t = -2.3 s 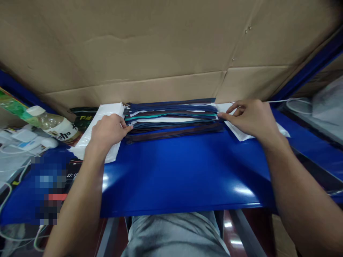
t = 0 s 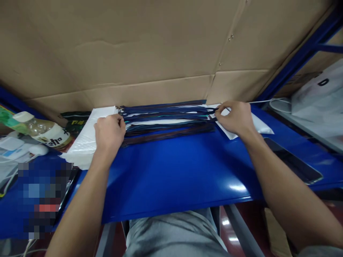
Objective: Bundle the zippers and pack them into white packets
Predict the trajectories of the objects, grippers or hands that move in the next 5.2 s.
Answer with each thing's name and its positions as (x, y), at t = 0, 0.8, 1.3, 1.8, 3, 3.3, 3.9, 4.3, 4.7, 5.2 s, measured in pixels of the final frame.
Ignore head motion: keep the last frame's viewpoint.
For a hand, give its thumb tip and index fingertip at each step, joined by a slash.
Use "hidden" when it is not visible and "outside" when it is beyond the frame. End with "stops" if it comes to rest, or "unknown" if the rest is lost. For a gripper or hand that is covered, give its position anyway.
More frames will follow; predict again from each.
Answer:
navy zipper: (170, 116) (170, 128) (171, 112) (171, 131) (166, 133) (166, 133) hidden hidden hidden hidden
navy zipper: hidden hidden hidden hidden (168, 108) (168, 108) (193, 117) (198, 118) (170, 114) (177, 127)
left hand: (123, 120)/(123, 118) (170, 137)/(170, 140) (119, 123)/(117, 125) (126, 140)/(121, 145) (127, 111)/(129, 110) (126, 106)/(127, 107) (167, 125)/(164, 128) (173, 133)/(175, 134) (127, 116)/(127, 114) (171, 135)/(168, 134)
right hand: (217, 111)/(216, 114) (177, 138)/(176, 135) (223, 111)/(226, 106) (218, 121)/(219, 118) (200, 121)/(206, 124) (200, 120)/(205, 124) (173, 137)/(169, 138) (175, 133)/(175, 139) (213, 111)/(209, 114) (187, 128)/(189, 125)

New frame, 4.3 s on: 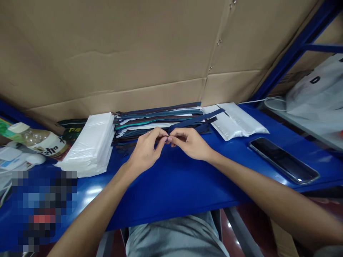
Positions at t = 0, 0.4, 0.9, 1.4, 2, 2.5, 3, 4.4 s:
bundle of dark zippers: (161, 141) (161, 141) (161, 141) (161, 141) (161, 141) (161, 141) (160, 142) (135, 159)
navy zipper: (190, 122) (164, 119) (171, 132) (168, 133) (167, 136) (166, 137) hidden hidden
left hand: (166, 138)/(169, 139) (121, 122)/(122, 121) (165, 140)/(162, 139) (164, 139)/(163, 144) (121, 147)/(117, 152) (135, 138)/(131, 141) (164, 143)/(162, 138) (159, 128)/(162, 138)
right hand: (168, 138)/(169, 144) (206, 114)/(203, 117) (181, 132)/(183, 129) (177, 136)/(178, 132) (213, 122)/(216, 121) (198, 122)/(202, 119) (168, 141)/(169, 143) (171, 134)/(161, 130)

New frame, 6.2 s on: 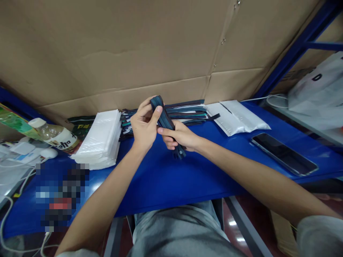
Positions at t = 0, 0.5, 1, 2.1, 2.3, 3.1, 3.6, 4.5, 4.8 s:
bundle of dark zippers: (167, 126) (168, 129) (170, 127) (196, 144) (197, 145) (186, 140) hidden hidden hidden
white padded packet: hidden (102, 139) (103, 134) (155, 144) (156, 144) (152, 146) (152, 146) (155, 147) (156, 146)
right hand: (157, 129)/(164, 133) (171, 140)/(179, 144) (175, 137)/(184, 140) (210, 150)/(218, 152) (210, 152)/(219, 153) (187, 146)/(181, 138) (172, 145)/(173, 145) (179, 140)/(184, 141) (174, 142)/(178, 145)

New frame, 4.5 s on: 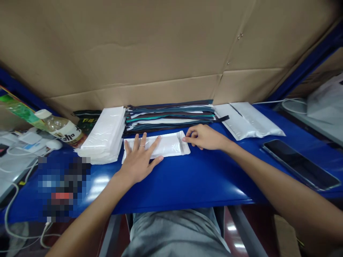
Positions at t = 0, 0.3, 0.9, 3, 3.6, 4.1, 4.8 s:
white padded packet: (158, 146) (159, 145) (157, 146) (270, 117) (284, 116) stops
grey-blue zipper: hidden hidden hidden hidden (172, 105) (173, 106) (188, 121)
left hand: (162, 156)/(159, 137) (163, 155)/(160, 137) (162, 156)/(174, 145) (142, 123)/(143, 123) (135, 110)/(138, 110) (138, 105)/(140, 104) (169, 137)/(168, 144)
right hand: (183, 140)/(188, 142) (178, 142)/(182, 145) (177, 142)/(180, 139) (239, 90)/(248, 93) (175, 136)/(183, 140) (175, 137)/(180, 140) (168, 141)/(168, 144)

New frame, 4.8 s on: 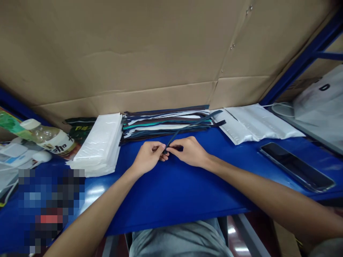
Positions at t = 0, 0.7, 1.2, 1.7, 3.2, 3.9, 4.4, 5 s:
grey-blue zipper: (188, 127) (185, 127) (175, 138) (173, 137) (175, 144) stops
navy zipper: hidden hidden hidden hidden hidden (170, 113) (171, 113) (177, 126)
left hand: (170, 144)/(169, 152) (169, 149)/(168, 156) (160, 143)/(156, 153) (153, 141)/(141, 128) (127, 148)/(122, 152) (131, 122)/(131, 116) (130, 117)/(131, 116) (177, 146)/(176, 149)
right hand: (169, 149)/(169, 151) (172, 146)/(175, 149) (185, 134)/(186, 137) (208, 127)/(211, 121) unknown

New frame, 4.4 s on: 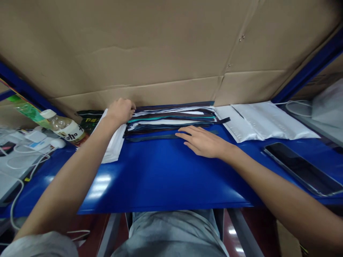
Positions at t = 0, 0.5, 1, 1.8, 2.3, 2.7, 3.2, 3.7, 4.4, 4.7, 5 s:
navy zipper: (173, 108) (176, 120) (177, 118) (172, 131) (178, 124) (175, 132) (172, 132) stops
white zipper: (173, 110) (173, 110) (173, 110) (173, 110) (173, 110) (173, 110) (173, 110) (174, 110) (174, 116) (173, 114) (184, 126)
left hand: (133, 111)/(134, 110) (175, 140)/(174, 142) (143, 127)/(143, 128) (174, 142)/(173, 143) (131, 129)/(129, 131) (131, 140)/(127, 139) (131, 118)/(130, 114) (135, 110)/(134, 110) (178, 141)/(182, 142) (177, 141)/(180, 144) (163, 134)/(165, 138)
right hand: (187, 142)/(176, 136) (175, 142)/(173, 145) (217, 114)/(215, 118) (179, 142)/(180, 139) (227, 118)/(226, 114) (220, 129)/(223, 123) (207, 128)/(210, 127) (200, 131)/(202, 131) (178, 144)/(178, 145) (182, 143)/(182, 147) (195, 126)/(192, 128)

